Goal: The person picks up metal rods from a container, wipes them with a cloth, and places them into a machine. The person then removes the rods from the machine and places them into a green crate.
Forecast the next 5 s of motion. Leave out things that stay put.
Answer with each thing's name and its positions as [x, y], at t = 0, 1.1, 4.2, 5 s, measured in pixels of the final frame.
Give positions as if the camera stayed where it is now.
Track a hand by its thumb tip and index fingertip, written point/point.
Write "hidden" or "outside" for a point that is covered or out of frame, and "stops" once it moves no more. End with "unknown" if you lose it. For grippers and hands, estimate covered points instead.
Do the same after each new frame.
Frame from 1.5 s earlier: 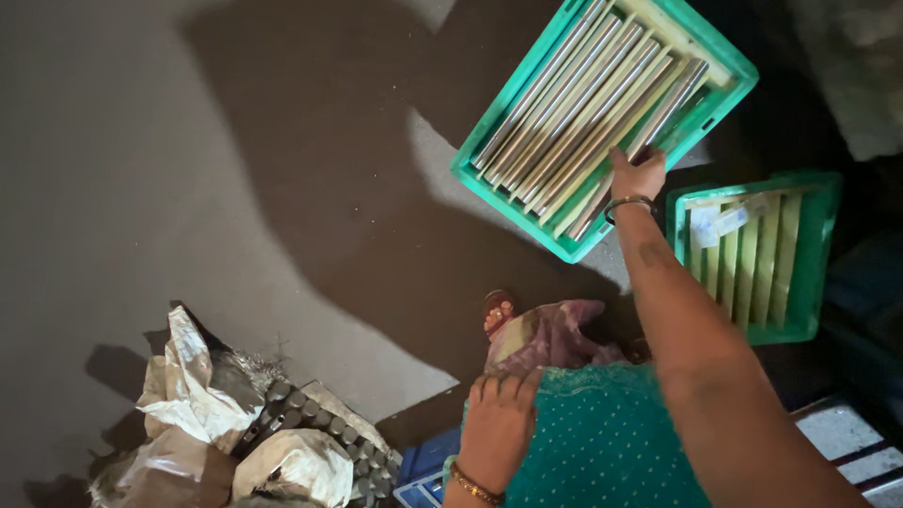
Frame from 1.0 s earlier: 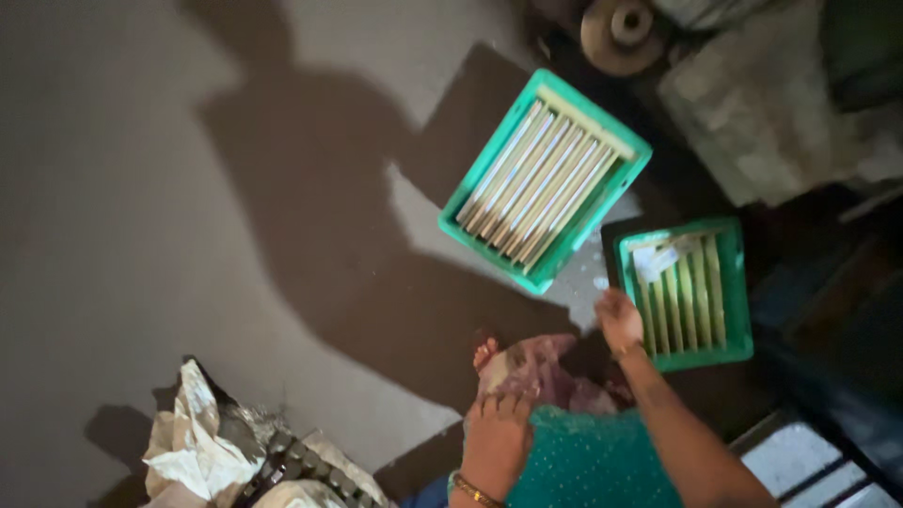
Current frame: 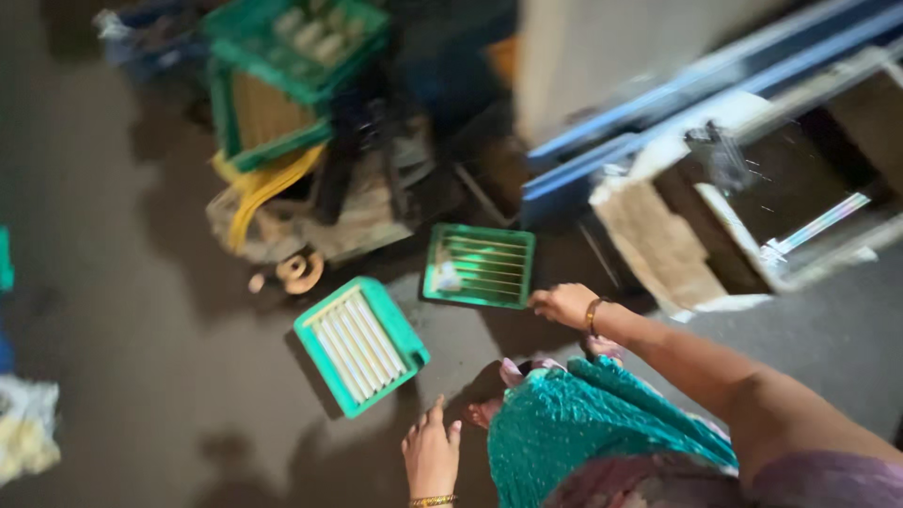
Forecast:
shiny metal tube: hidden [681, 172] [502, 268] [344, 305]
left hand: [459, 426]/[439, 399] [538, 342]/[519, 311] [504, 411]/[486, 387] [450, 499]/[437, 481]
right hand: [540, 314]/[535, 309] [657, 169]/[655, 151] [579, 244]/[554, 224] [392, 319]/[386, 320]

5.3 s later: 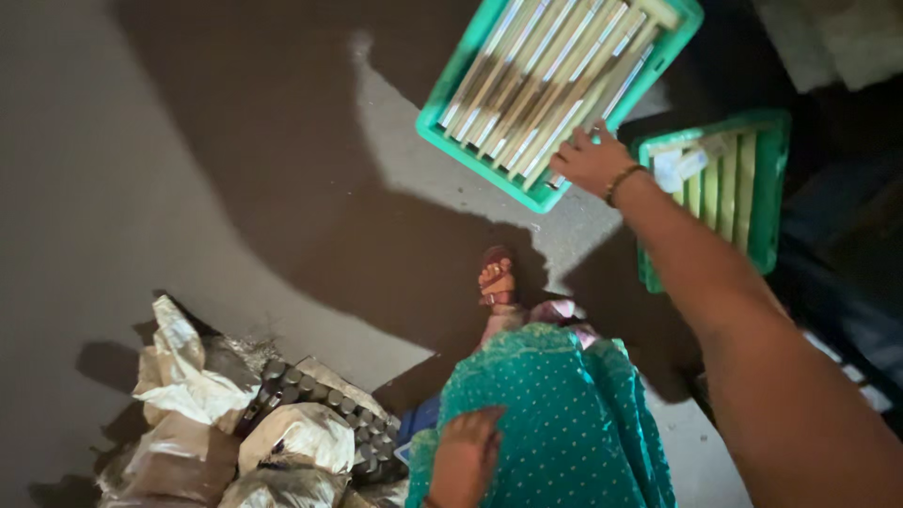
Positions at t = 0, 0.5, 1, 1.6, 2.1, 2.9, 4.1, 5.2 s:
green crate with empty dividers: [717, 198] [717, 198] [717, 198] [717, 198] [721, 165] [685, 170] [527, 72] [514, 40]
white paper slip: [679, 167] [679, 167] [684, 100] hidden hidden hidden hidden hidden
shiny metal tube: [605, 113] [599, 32] [599, 32] [599, 32] [599, 32] [599, 32] hidden hidden
left hand: [496, 438]/[500, 408] [599, 312]/[606, 297] [599, 279]/[601, 270] [596, 283]/[599, 276] [599, 282]/[603, 277] [577, 354]/[569, 342] [583, 340]/[576, 325] [570, 332]/[570, 318]
right hand: [574, 168]/[560, 156] [653, 151]/[677, 125] [672, 110]/[719, 82] [722, 80]/[751, 67] [724, 224]/[722, 232] [674, 285]/[673, 280] [511, 135]/[506, 130] [568, 90]/[625, 70]

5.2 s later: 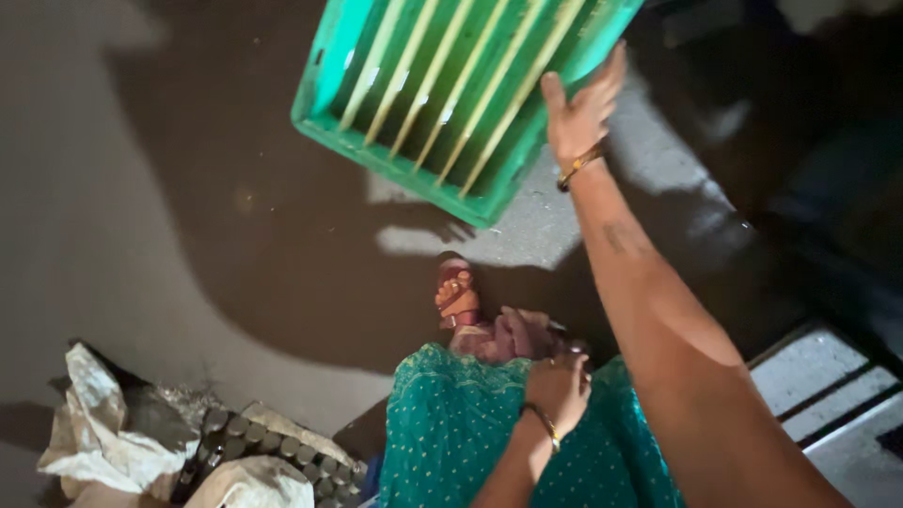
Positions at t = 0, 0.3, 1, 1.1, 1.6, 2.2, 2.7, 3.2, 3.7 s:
left hand: [585, 376]/[583, 358] [561, 397]/[572, 384] outside/[802, 490] outside outside outside outside outside unknown
right hand: [548, 84]/[620, 50] [558, 290]/[587, 253] outside outside outside outside outside outside outside

